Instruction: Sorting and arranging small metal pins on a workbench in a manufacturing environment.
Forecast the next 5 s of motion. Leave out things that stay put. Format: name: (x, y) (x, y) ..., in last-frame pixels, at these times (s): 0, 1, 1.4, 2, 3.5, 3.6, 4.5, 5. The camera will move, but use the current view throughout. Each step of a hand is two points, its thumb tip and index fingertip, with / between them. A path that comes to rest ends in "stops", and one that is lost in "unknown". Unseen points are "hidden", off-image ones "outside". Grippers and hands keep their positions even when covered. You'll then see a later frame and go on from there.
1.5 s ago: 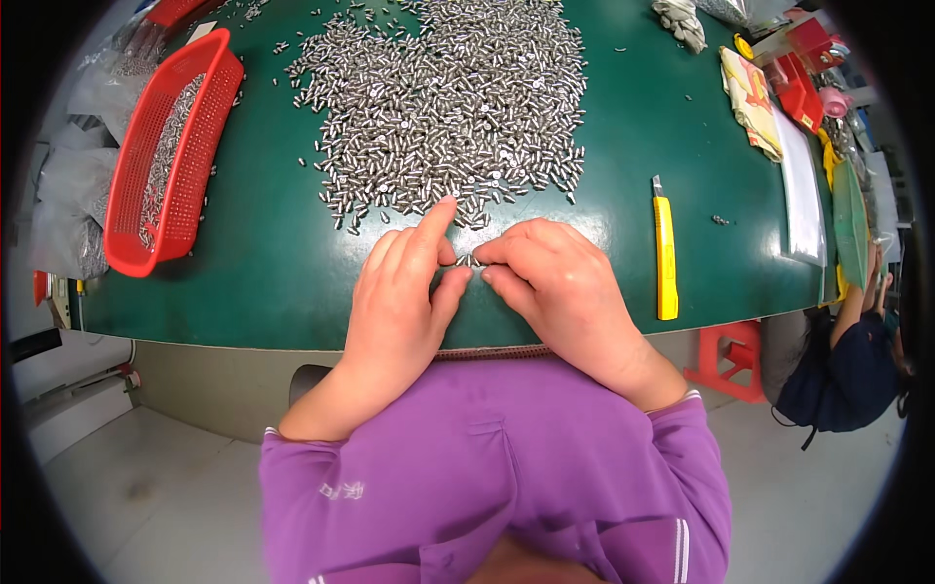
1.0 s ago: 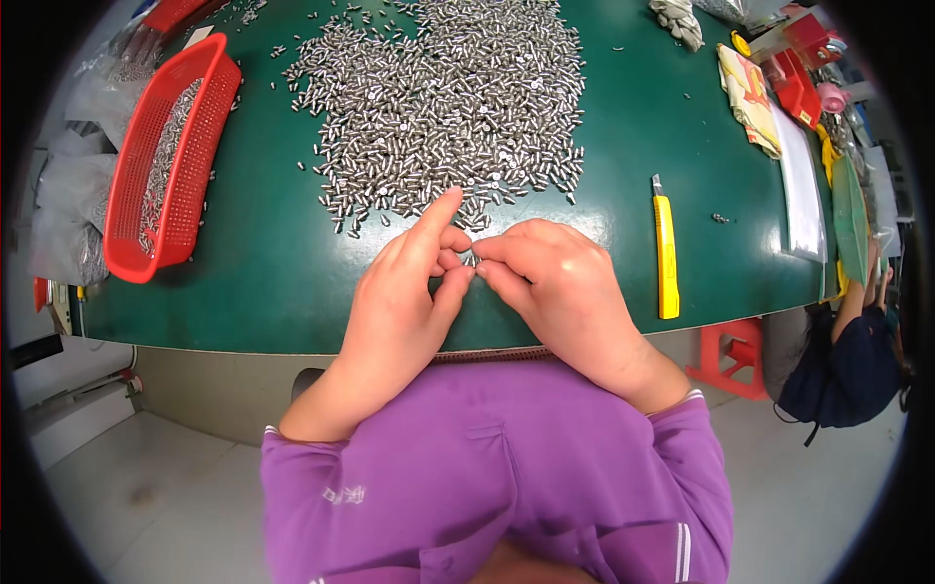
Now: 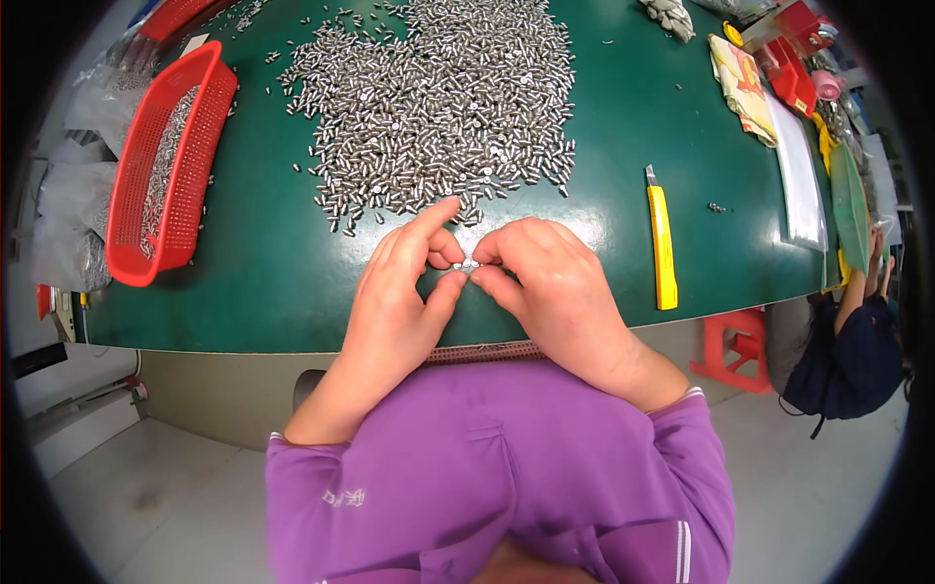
small bunch of metal pins: hidden hidden (470, 237) (475, 258) (478, 264) (476, 264) (466, 258) (463, 257)
left hand: (451, 275)/(457, 202) (442, 256)/(430, 176) (457, 252)/(461, 177) (457, 261)/(474, 198) (449, 267)/(462, 190) (448, 267)/(457, 190) (445, 270)/(444, 185) (449, 271)/(450, 187)
right hand: (484, 274)/(492, 260) (502, 326)/(491, 303) (495, 251)/(488, 229) (494, 270)/(494, 254) (504, 262)/(478, 243) (501, 267)/(476, 244) (488, 266)/(462, 220) (485, 261)/(463, 208)

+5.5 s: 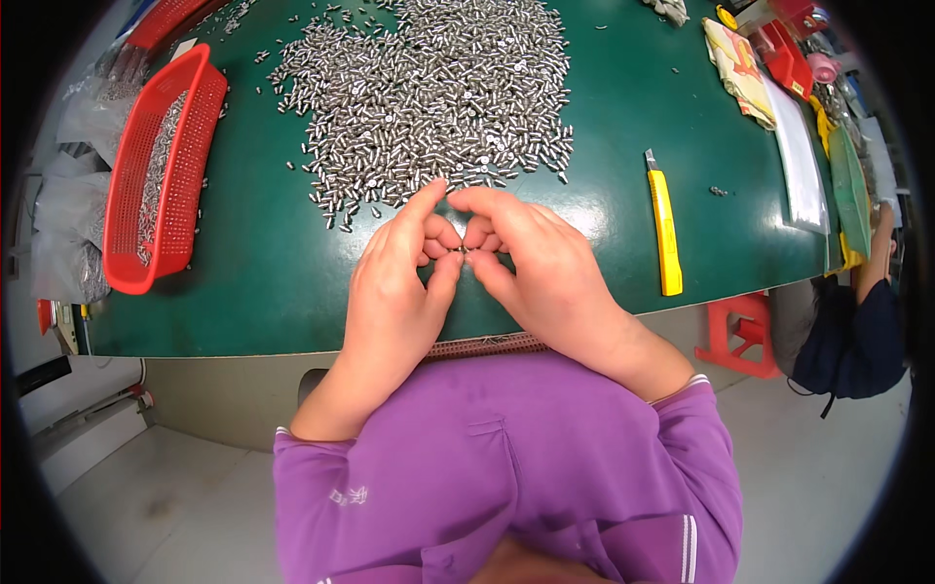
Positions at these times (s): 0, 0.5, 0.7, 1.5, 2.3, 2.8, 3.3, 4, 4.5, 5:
small bunch of metal pins: hidden hidden hidden hidden hidden (469, 205) (472, 232) (470, 233) stops
left hand: (448, 257)/(444, 180) (449, 262)/(449, 184) (450, 262)/(449, 186) (453, 262)/(445, 185) (416, 255)/(406, 170) (463, 234)/(450, 149) (462, 246)/(461, 165) (458, 245)/(449, 160) (455, 245)/(434, 161) (455, 249)/(441, 167)
right hand: (474, 258)/(458, 202) (479, 260)/(458, 200) (479, 259)/(462, 200) (478, 256)/(458, 204) (480, 302)/(467, 284) (495, 234)/(485, 200) (498, 241)/(499, 223) (490, 242)/(490, 226) stops

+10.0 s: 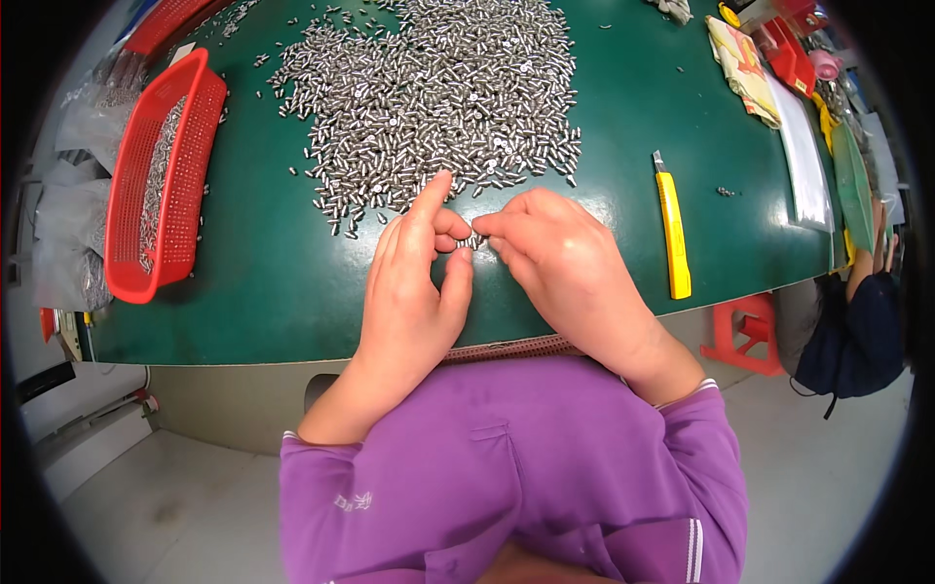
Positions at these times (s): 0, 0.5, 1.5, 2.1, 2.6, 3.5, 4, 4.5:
left hand: (456, 253)/(445, 171) (452, 253)/(443, 172) (459, 263)/(452, 183) (459, 260)/(450, 186) (459, 262)/(456, 192) (426, 260)/(418, 169) (420, 250)/(403, 166) (417, 242)/(382, 161)
right hand: (501, 248)/(491, 230) (499, 247)/(490, 230) (491, 257)/(492, 238) (489, 256)/(491, 242) (488, 260)/(492, 247) (506, 271)/(494, 230) (500, 313)/(489, 293) (543, 262)/(530, 235)

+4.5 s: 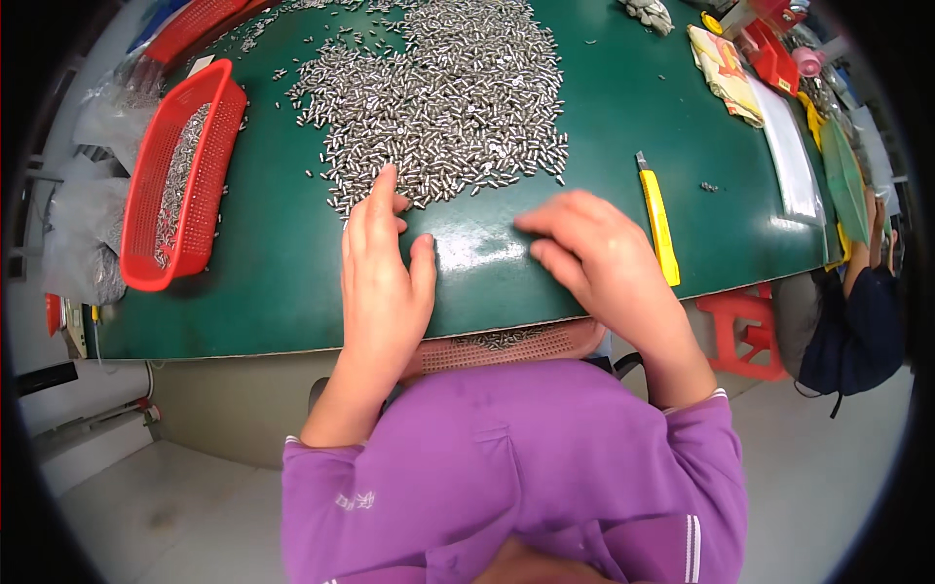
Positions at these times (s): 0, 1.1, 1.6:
left hand: (421, 241)/(390, 164) (460, 261)/(470, 190) (453, 258)/(455, 183)
right hand: (537, 255)/(524, 230) (506, 257)/(500, 235) (497, 258)/(492, 241)

